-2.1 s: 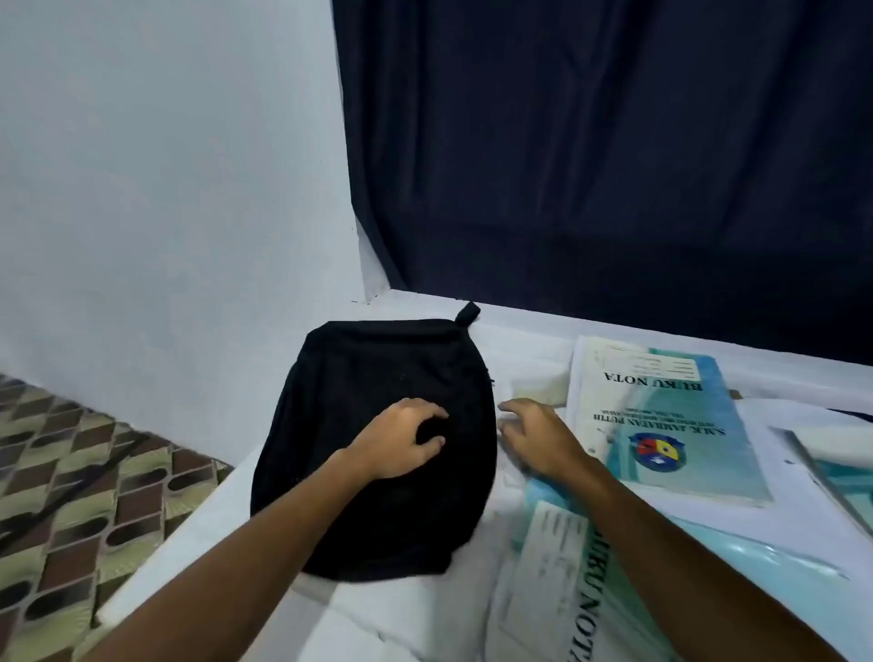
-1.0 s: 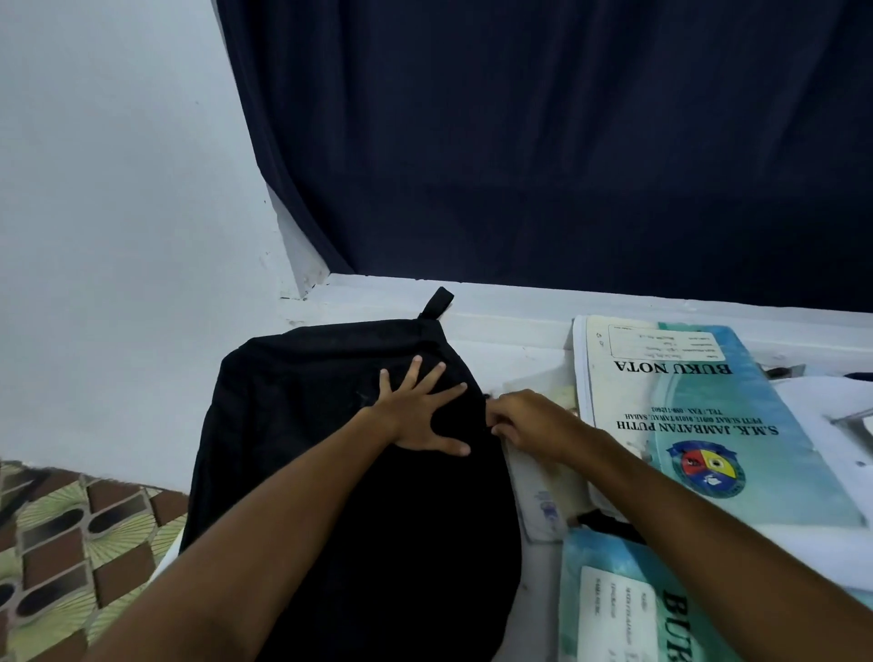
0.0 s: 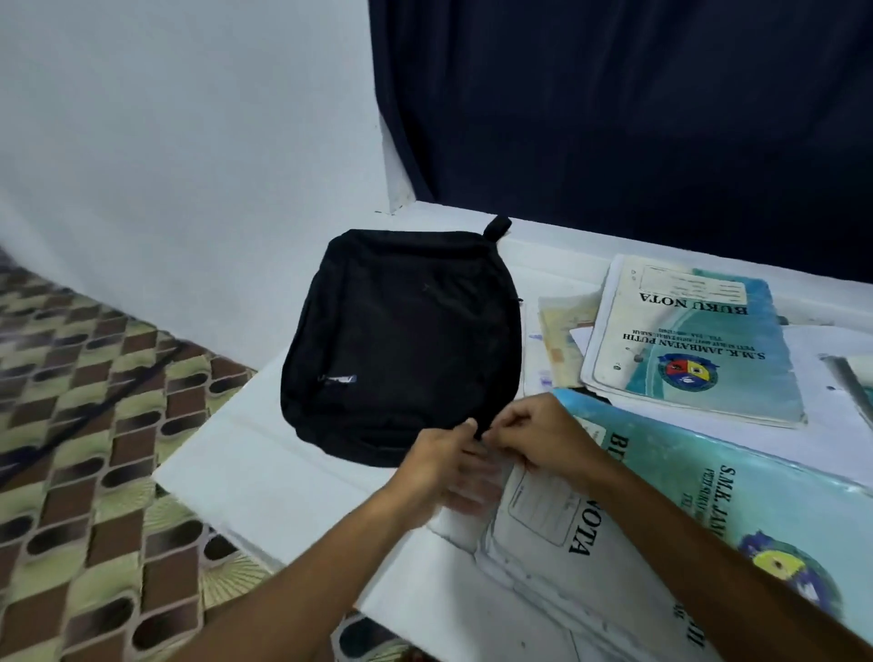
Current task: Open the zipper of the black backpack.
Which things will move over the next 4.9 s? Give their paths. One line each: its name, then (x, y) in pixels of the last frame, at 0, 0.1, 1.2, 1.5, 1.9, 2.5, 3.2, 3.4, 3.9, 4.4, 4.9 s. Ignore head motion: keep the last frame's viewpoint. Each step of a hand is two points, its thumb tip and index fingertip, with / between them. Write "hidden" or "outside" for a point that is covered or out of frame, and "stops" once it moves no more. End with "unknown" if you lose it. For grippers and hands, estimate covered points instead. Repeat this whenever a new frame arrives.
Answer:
black backpack: (405, 344) (404, 347) (419, 345) (423, 348) (424, 357) (421, 354) (433, 362) (433, 363) (430, 359) (413, 353) (420, 356)
left hand: (475, 421)/(492, 459) (479, 419)/(501, 459) (325, 449)/(321, 475) (299, 391)/(299, 404) (302, 298)/(296, 307) (371, 420)/(334, 348) (373, 443)/(332, 356) (369, 446)/(332, 356) (361, 438)/(339, 353) (365, 421)/(382, 388) (359, 343)/(357, 347)
right hand: (481, 435)/(487, 440) (485, 431)/(483, 443) (349, 449)/(356, 421) (363, 453)/(382, 433) (369, 465)/(387, 445) (371, 411)/(368, 403) (354, 328)/(358, 332) (356, 287)/(361, 289) (373, 293)/(378, 269) (496, 416)/(483, 391) (488, 315)/(513, 327)

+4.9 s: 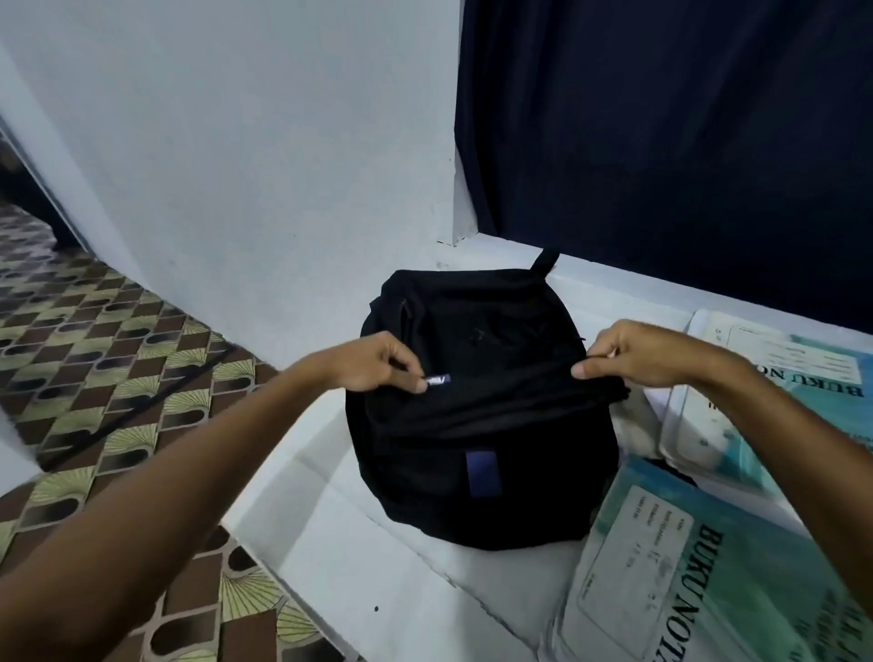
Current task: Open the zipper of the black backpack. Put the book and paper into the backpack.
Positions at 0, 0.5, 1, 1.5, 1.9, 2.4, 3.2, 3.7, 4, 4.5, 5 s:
black backpack: (484, 407) (482, 383) (487, 397) (487, 410) (468, 401) (456, 379) stops
teal Buku Nota notebook: (777, 396) (777, 396) (777, 396) (777, 396) (777, 396) (765, 418) outside outside outside outside outside
left hand: (422, 387)/(420, 393) (457, 259)/(456, 242) (453, 345)/(447, 290) (462, 340)/(445, 298) (551, 353)/(549, 300) (725, 406)/(687, 386) (849, 407)/(817, 332) outside/(834, 581) outside/(811, 591) outside outside
right hand: (567, 374)/(592, 389) (532, 222)/(535, 227) (481, 328)/(485, 280) (487, 330)/(506, 292) (642, 375)/(636, 351) outside outside outside outside outside outside

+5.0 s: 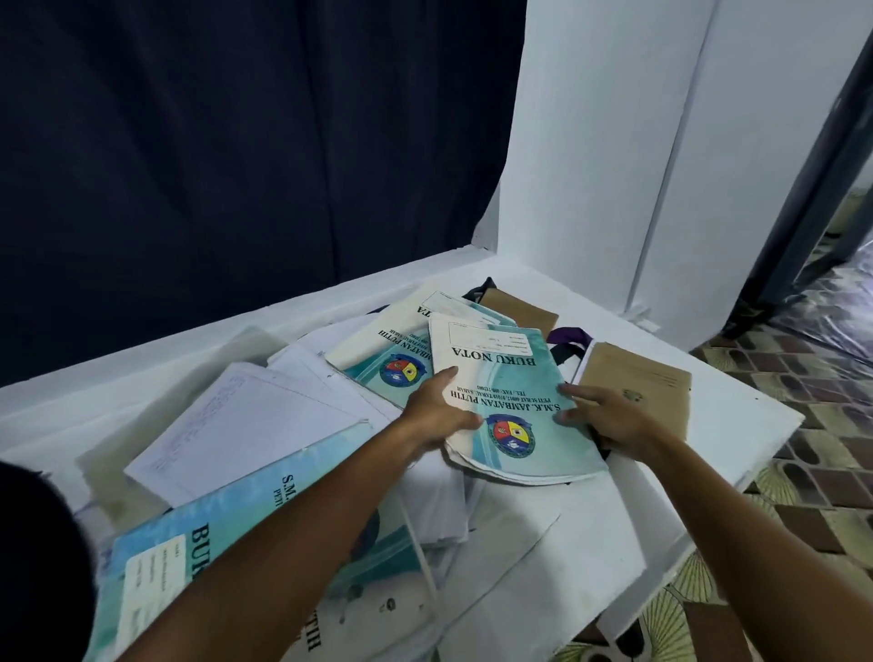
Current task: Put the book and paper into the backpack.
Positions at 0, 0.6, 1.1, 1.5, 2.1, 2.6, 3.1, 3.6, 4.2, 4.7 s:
teal Buku Nota notebook: (507, 399) (452, 350) (336, 479) (350, 545) (332, 567) stops
teal Buku Nota notebook: (396, 348) (396, 348) (396, 348) (396, 348) (417, 351) (434, 350) (438, 354) (441, 357) (390, 293) (278, 452)
left hand: (481, 424)/(452, 369) (392, 407)/(368, 357) (156, 607)/(172, 543) (225, 625)/(229, 502) (309, 398)/(298, 381) (374, 346)/(356, 323) (378, 378)/(359, 350) (379, 373)/(358, 335) (217, 293)/(231, 301) (88, 428)/(90, 358)
right hand: (556, 420)/(558, 392) (480, 376)/(473, 337) (304, 480)/(275, 441) (326, 482)/(276, 495) (428, 361)/(426, 343) (471, 362)/(493, 344) (452, 370)/(463, 349) (456, 367)/(478, 344) (421, 313)/(429, 276) (314, 422)/(271, 383)

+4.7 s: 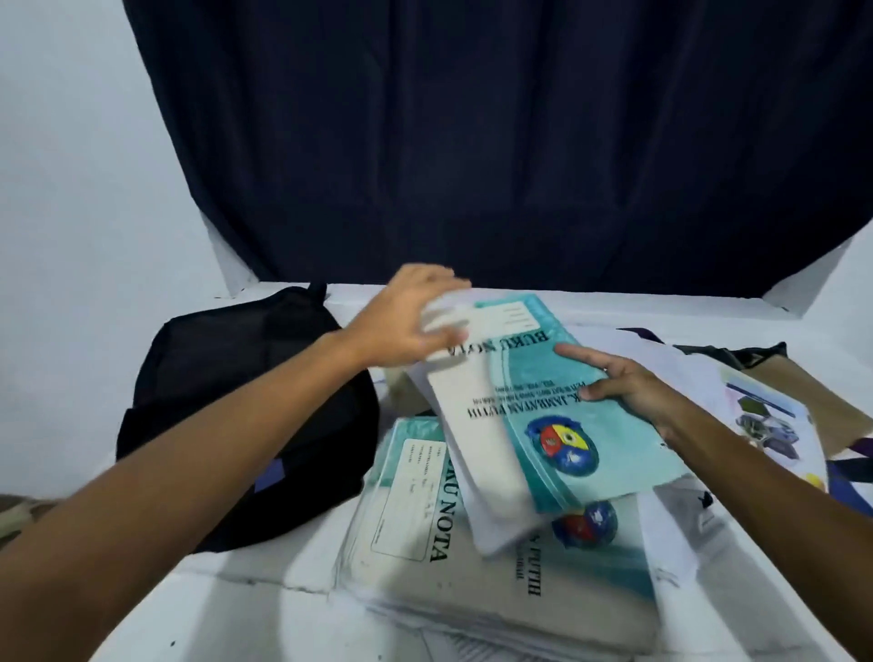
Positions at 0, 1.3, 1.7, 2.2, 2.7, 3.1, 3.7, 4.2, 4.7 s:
teal Buku Nota notebook: (539, 410) (499, 533) (498, 530) (502, 514) (430, 428) (291, 497) (213, 525) (228, 544) (207, 527)
stack of teal notebooks: (491, 628) (491, 628) (491, 539) (497, 528) (378, 500) hidden outside hidden hidden
left hand: (468, 329)/(466, 284) (452, 478)/(448, 431) (491, 466)/(497, 429) (476, 451)/(480, 434) (370, 418)/(318, 354) (298, 478)/(255, 393) (242, 516)/(212, 414) (238, 511)/(222, 407) (206, 517)/(178, 388)
right hand: (578, 401)/(553, 353) (496, 483)/(485, 437) (532, 429)/(533, 397) (689, 382)/(652, 386) (493, 405)/(597, 325) (422, 439)/(515, 355) (389, 471)/(370, 427) (379, 511)/(360, 462) (372, 495)/(340, 444)

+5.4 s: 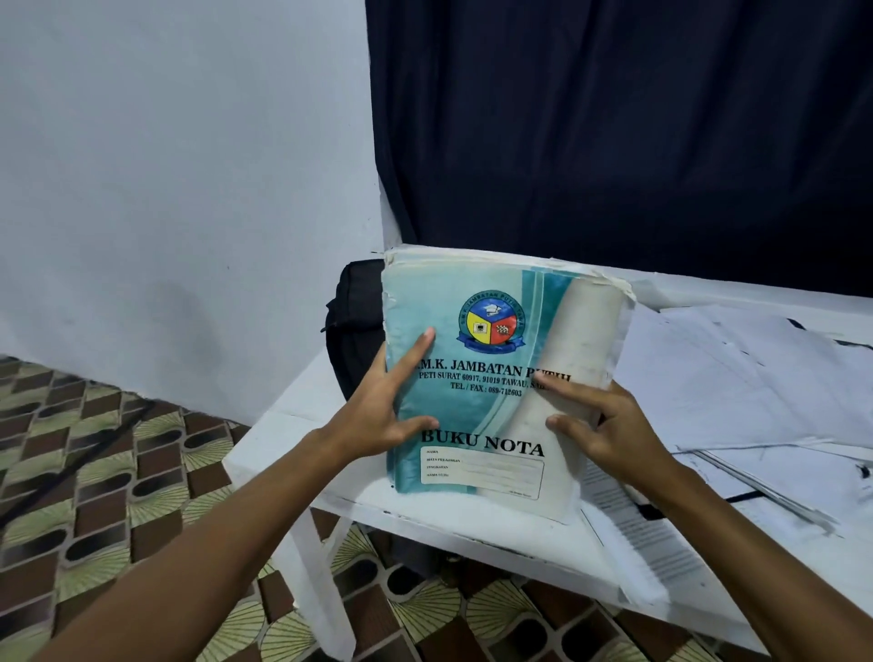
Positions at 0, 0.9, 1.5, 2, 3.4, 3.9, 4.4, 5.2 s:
black backpack: (357, 321) (357, 321) (357, 321) (357, 321) (408, 341) (405, 356) (422, 365) (410, 353)
teal Buku Nota notebook: (498, 382) (541, 347) (586, 328) (556, 341) (498, 359) (465, 345) (436, 315) (449, 333)
stack of teal notebooks: (498, 386) (541, 354) (584, 342) (562, 365) (493, 379) (457, 362) (435, 332) (449, 350)
left hand: (449, 416)/(431, 324) (479, 334)/(437, 248) (529, 378)/(485, 319) (463, 362)/(444, 308) (405, 316)/(399, 293) (403, 278)/(402, 267) (399, 259)/(403, 258) (515, 307)/(517, 289)
right hand: (546, 421)/(537, 366) (580, 381)/(602, 318) (600, 358)/(650, 314) (775, 338)/(683, 343) (556, 375)/(559, 347) (494, 366)/(523, 343) (429, 331)/(466, 324) (557, 313)/(552, 315)

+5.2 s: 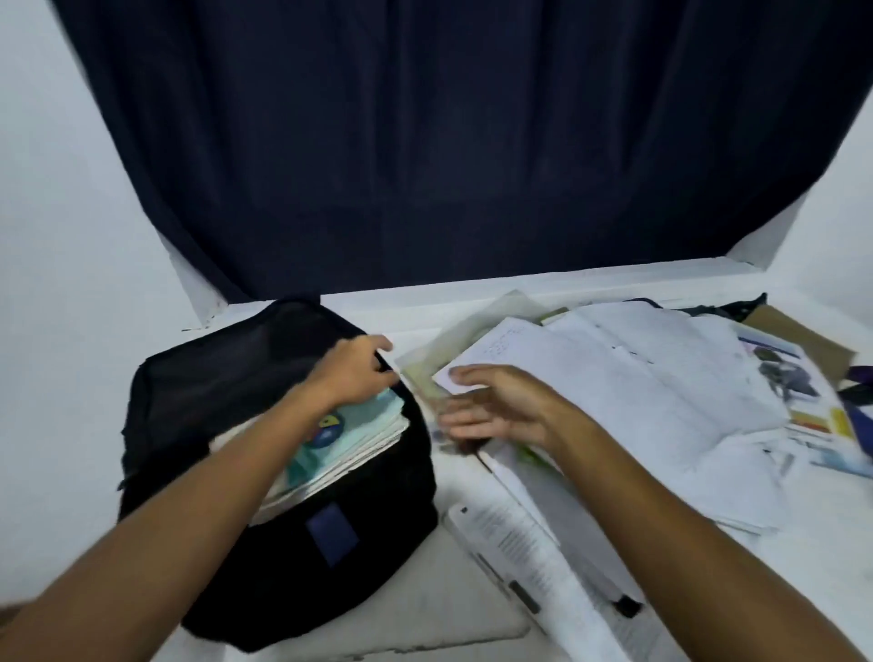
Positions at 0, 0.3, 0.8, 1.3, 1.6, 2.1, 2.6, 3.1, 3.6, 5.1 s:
bunch of white lined papers: (628, 396) (570, 407) (558, 408) (588, 408) (595, 416) (589, 411) (584, 415) (585, 417) (592, 350) (602, 327)
left hand: (396, 379)/(391, 352) (534, 403)/(493, 400) (593, 395)/(540, 376) (616, 368)/(579, 356) (622, 376)/(590, 356) (586, 371)/(552, 354) (574, 375)/(533, 359) (584, 370)/(571, 349) (601, 307)/(593, 289) (618, 303)/(617, 298)
right hand: (451, 383)/(445, 383) (698, 341)/(693, 340) (671, 359)/(676, 347) (708, 341)/(703, 335) (694, 365)/(694, 364) (702, 372)/(691, 351) (705, 371)/(691, 350) (700, 377)/(687, 352) (720, 325)/(696, 307) (708, 297)/(705, 283)

